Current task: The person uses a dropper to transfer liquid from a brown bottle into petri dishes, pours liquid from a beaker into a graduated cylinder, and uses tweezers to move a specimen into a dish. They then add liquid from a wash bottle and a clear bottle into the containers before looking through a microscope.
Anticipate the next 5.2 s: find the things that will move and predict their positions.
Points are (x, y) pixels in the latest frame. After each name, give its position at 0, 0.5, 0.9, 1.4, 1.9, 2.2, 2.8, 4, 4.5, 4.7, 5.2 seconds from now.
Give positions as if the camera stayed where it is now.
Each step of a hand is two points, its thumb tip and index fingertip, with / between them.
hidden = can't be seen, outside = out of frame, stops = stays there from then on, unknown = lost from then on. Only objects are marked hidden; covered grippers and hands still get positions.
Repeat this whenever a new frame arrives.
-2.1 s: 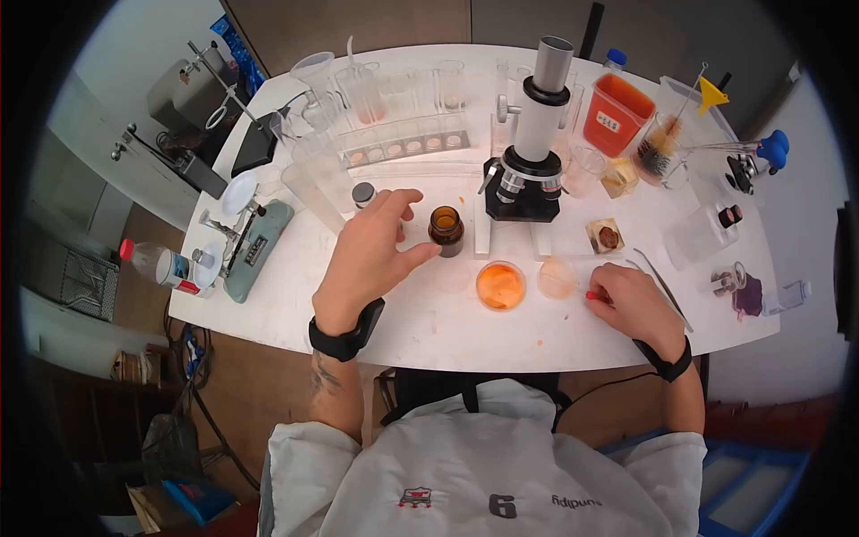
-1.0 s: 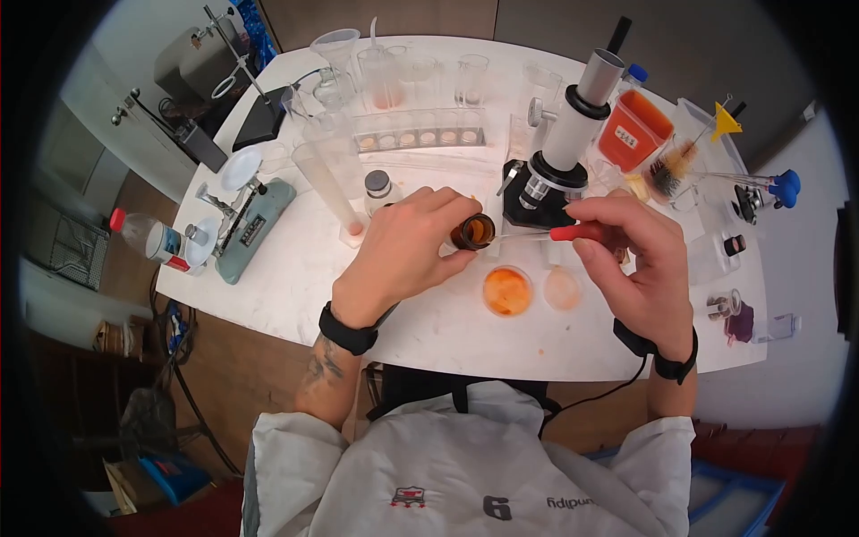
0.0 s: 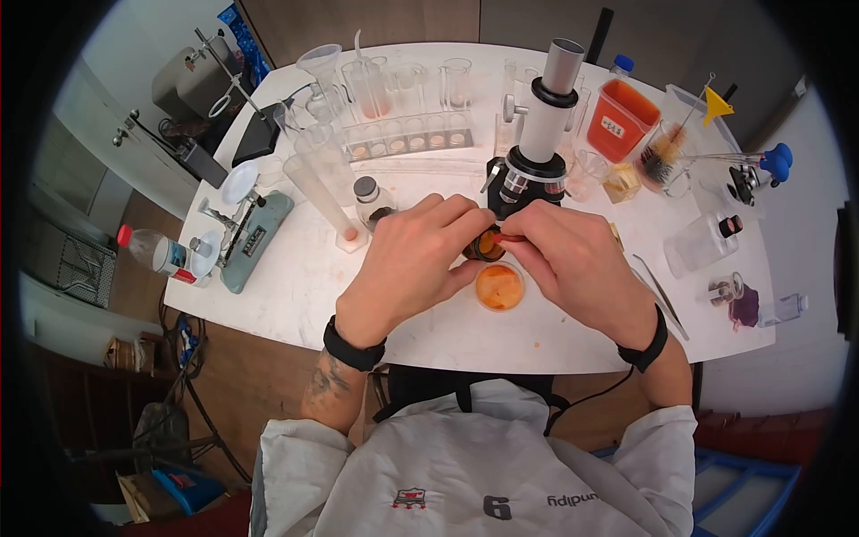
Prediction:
brown glass bottle: (483, 244) (479, 242) (468, 235) (449, 229) stops
glass dropper with red bulb: (495, 239) (492, 238) (491, 234) (557, 236) (536, 266) (535, 269) (535, 269) (523, 217) (585, 257) (586, 264) (470, 211)
left hand: (477, 261)/(485, 228) (475, 261)/(480, 226) (466, 256)/(467, 218) (453, 248)/(447, 212) (452, 251)/(447, 205) (436, 254)/(429, 203) (437, 253)/(429, 209) (444, 249)/(440, 205) (442, 250)/(439, 206) stops
right hand: (508, 248)/(521, 240) (505, 249)/(516, 235) (514, 244)/(516, 224) (586, 238)/(590, 218) (561, 265)/(561, 252) (559, 266)/(559, 256) (560, 265)/(560, 258) (551, 222)/(555, 202) (607, 262)/(611, 245) (610, 268)/(614, 254) (488, 213)/(496, 200)

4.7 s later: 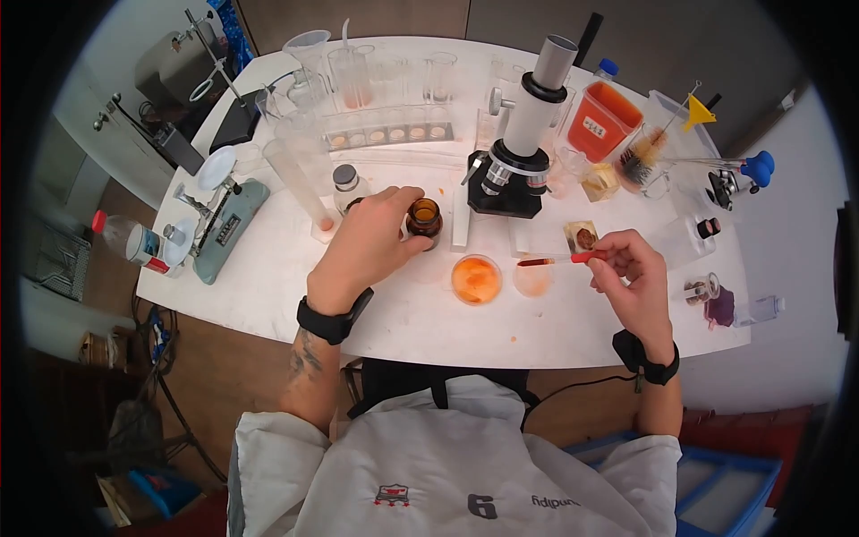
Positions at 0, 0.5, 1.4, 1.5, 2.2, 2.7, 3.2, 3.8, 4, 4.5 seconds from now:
glass dropper with red bulb: (565, 259) (450, 202) (429, 212) stops
clear glass microscope slide: hidden hidden hidden hidden hidden hidden hidden hidden (539, 195) (552, 215)
left hand: (420, 242)/(418, 198) (419, 239)/(416, 203) (422, 242)/(416, 210) (423, 243)/(414, 209) (438, 298)/(442, 269) (441, 291)/(443, 272) (440, 288)/(441, 270) (433, 284)/(433, 265) stops
right hand: (590, 264)/(594, 250) (471, 203)/(480, 190) (435, 224)/(437, 202) (442, 233)/(439, 200) (508, 299)/(506, 272) (527, 258)/(535, 237) (526, 224)/(536, 200) (528, 229)/(538, 202) (528, 227)/(540, 199) (537, 235)/(547, 211)

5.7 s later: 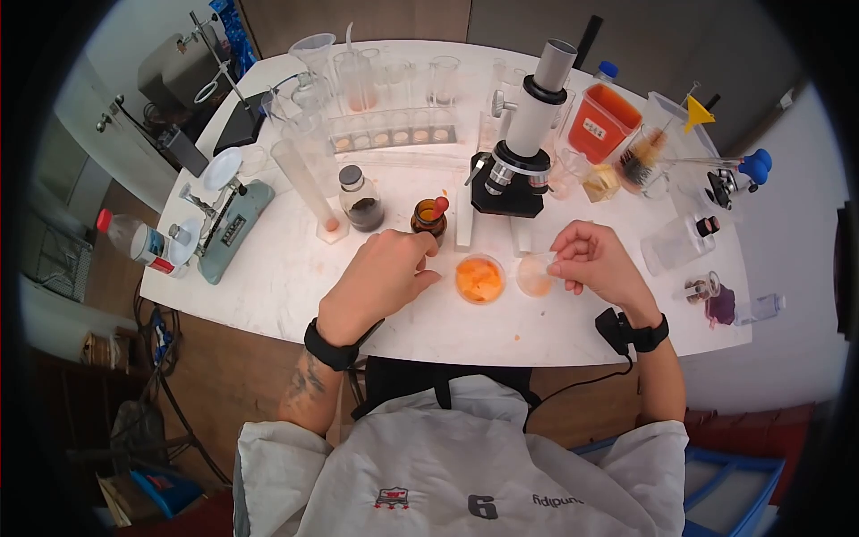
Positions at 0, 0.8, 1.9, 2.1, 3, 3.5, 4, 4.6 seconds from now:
clear glass microscope slide: (542, 263) (495, 265) (532, 200) (532, 193) (531, 193) hidden hidden hidden
left hand: (432, 278)/(427, 259) (435, 271)/(429, 251) (468, 232)/(464, 199) (452, 217)/(445, 185) (441, 160)/(434, 144) (467, 168)/(456, 169) (471, 176)/(458, 174) (473, 172)/(460, 173)
right hand: (551, 267)/(555, 255) (503, 280)/(510, 264) (544, 220)/(546, 196) (540, 208)/(543, 186) (535, 210)/(538, 181) (536, 236)/(538, 196) (536, 232)/(538, 193) (533, 231)/(539, 202)

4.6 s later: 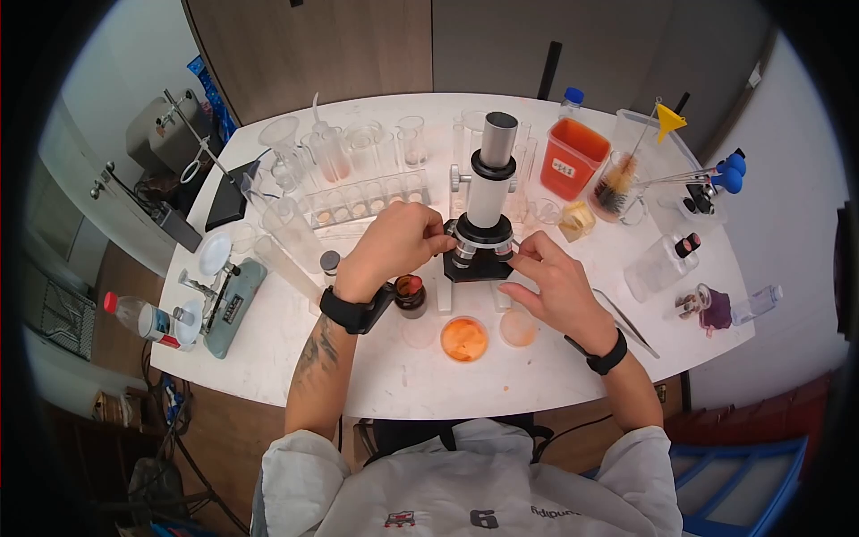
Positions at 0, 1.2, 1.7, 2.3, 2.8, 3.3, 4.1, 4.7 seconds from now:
left hand: (443, 243)/(431, 245) (377, 241)/(371, 244) (315, 301)/(304, 307) (326, 310)/(312, 314) (301, 275)/(288, 264) (300, 285)/(281, 268) (293, 294)/(279, 307) (331, 305)/(319, 311)
right hand: (506, 291)/(509, 263) (531, 274)/(538, 262) (553, 225)/(559, 234) (550, 240)/(555, 243) (449, 314)/(445, 295) (413, 296)/(413, 277) (417, 286)/(420, 273) (419, 284)/(428, 278)

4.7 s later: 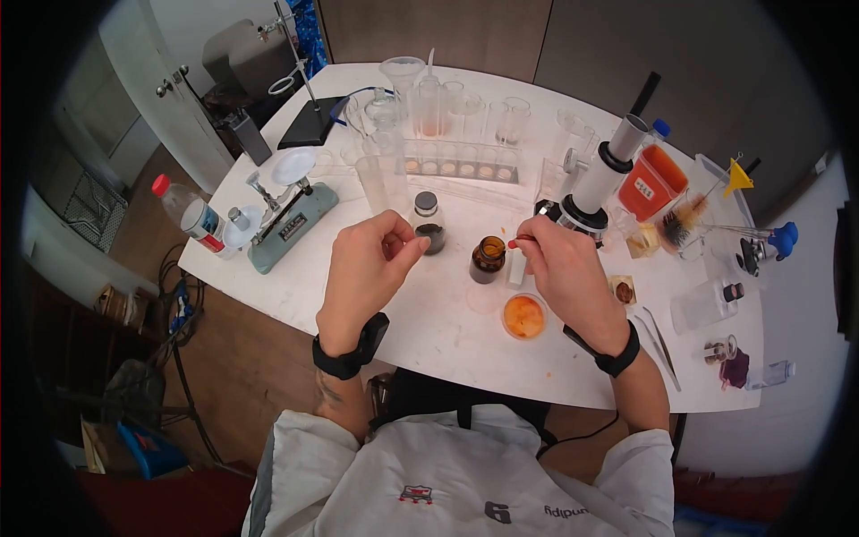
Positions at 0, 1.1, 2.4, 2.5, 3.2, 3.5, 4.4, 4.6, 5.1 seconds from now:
glass dropper with red bulb: (507, 246) (592, 260) (600, 320) stops
translucent plastic graduated cylinder: (376, 191) (376, 191) (376, 191) (376, 191) (376, 191) (376, 191) (375, 205) (396, 217) (429, 236)
left hand: (421, 242)/(405, 245) (425, 240)/(407, 245) (433, 237)/(416, 242) (436, 237)/(420, 241) (424, 253)/(405, 255) (388, 227)/(364, 218) (396, 220)/(381, 208) (416, 241)/(404, 218) (441, 267)/(430, 240)
right hand: (518, 245)/(528, 242) (617, 272)/(621, 255) (616, 330)/(619, 321) (616, 328)/(619, 320) (625, 326)/(635, 308) (621, 307)/(629, 293) (567, 318)/(574, 299) (554, 318)/(559, 297) (490, 286)/(504, 240)

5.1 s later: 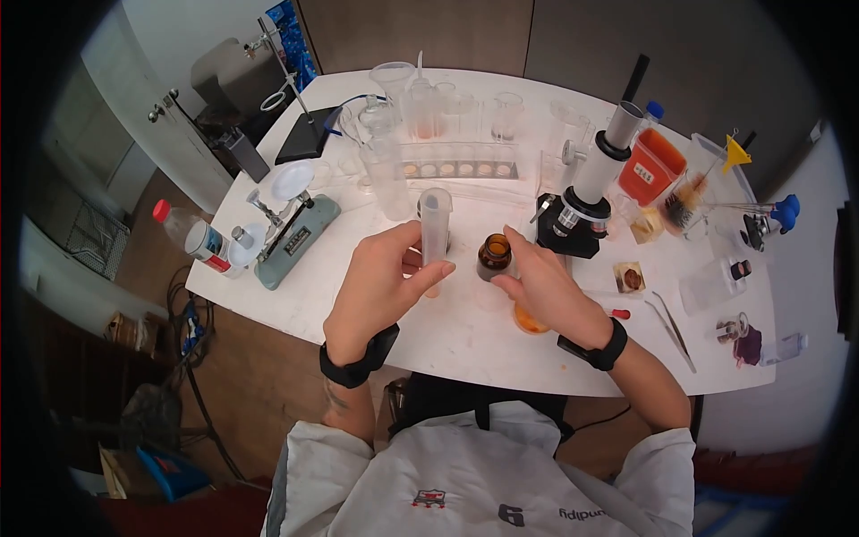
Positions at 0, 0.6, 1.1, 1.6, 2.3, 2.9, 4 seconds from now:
brown glass bottle: (494, 256) (497, 255) (573, 264) (582, 237) (584, 229) (586, 225) (584, 222)
translucent plastic graduated cylinder: (434, 240) (444, 236) (482, 259) (499, 272) (506, 271) stops
left hand: (448, 269)/(435, 244) (455, 262)/(439, 242) (477, 283)/(462, 263) (493, 297)/(485, 269) (498, 298)/(486, 276) stops
right hand: (499, 284)/(509, 237) (491, 276)/(508, 241) (564, 294)/(573, 240) (590, 270)/(570, 209) (603, 258)/(565, 209) (605, 248)/(560, 216) (596, 245)/(562, 219)

